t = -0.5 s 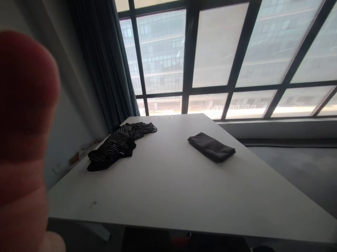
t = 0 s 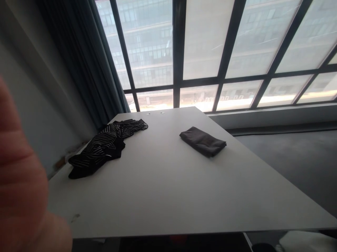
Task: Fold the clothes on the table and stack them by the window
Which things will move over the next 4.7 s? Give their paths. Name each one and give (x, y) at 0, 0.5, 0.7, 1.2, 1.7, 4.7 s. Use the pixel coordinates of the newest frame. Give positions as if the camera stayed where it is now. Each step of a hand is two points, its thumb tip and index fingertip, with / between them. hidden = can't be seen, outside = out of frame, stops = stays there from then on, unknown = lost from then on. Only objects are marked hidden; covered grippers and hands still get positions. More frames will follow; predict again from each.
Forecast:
dark gray printed T-shirt: (203, 141) (197, 142) (195, 142) (176, 153) (188, 163) (110, 134)

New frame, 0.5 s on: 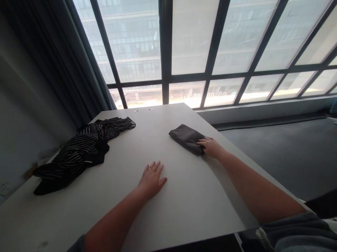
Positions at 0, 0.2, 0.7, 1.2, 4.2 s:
dark gray printed T-shirt: (187, 141) (184, 142) (164, 156) (177, 168) (89, 138)
left hand: (165, 176)/(164, 164) (167, 172)/(163, 160) (167, 173)/(162, 154) (139, 153)/(137, 147) (51, 158)/(49, 156)

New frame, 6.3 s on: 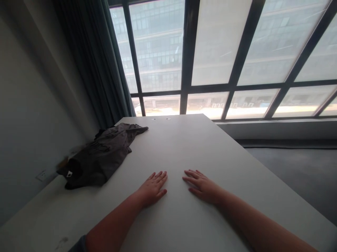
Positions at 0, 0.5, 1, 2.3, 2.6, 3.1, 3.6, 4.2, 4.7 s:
dark gray printed T-shirt: (101, 155) (101, 155) (101, 155) (103, 153) (105, 157) (128, 160) (157, 162) (172, 163) (181, 187)
right hand: (188, 187)/(181, 177) (190, 188)/(185, 174) (190, 188)/(184, 174) (191, 188)/(185, 174) (190, 186)/(185, 174) (182, 200)/(170, 186) (224, 162)/(220, 161) (178, 198)/(174, 179) (241, 210)/(231, 210)

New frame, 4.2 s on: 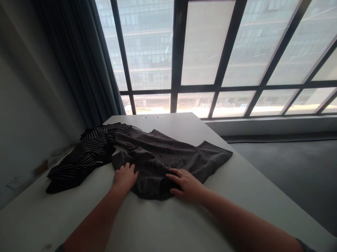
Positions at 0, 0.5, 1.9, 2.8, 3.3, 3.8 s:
dark gray printed T-shirt: (163, 160) (173, 180) (183, 188) (175, 178) (181, 175) (176, 177)
left hand: (137, 171)/(133, 167) outside (141, 152)/(144, 151) (153, 145)/(155, 140) (143, 150)/(140, 146) (139, 165)/(140, 158)
right hand: (170, 192)/(166, 175) (225, 197)/(217, 198) (161, 156)/(159, 148) (160, 147)/(159, 139) (212, 176)/(210, 165) unknown

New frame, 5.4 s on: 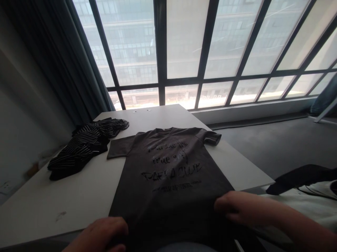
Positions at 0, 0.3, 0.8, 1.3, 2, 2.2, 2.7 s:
dark gray printed T-shirt: (170, 175) (170, 176) (171, 173) (164, 164) (170, 167) (169, 169) (167, 169)
right hand: (232, 215)/(219, 217) (187, 155)/(184, 150) (180, 131)/(181, 128) (178, 126)/(176, 126) (178, 122)/(177, 124) (177, 121)/(178, 123) (169, 124)/(170, 122)

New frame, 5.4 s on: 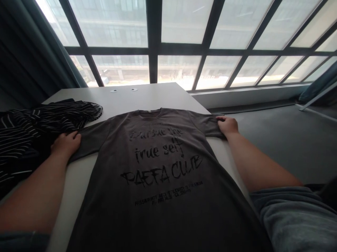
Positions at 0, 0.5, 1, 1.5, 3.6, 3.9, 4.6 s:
right hand: (220, 122)/(217, 118) (224, 118)/(224, 112) (200, 122)/(200, 117) (203, 120)/(208, 112) unknown

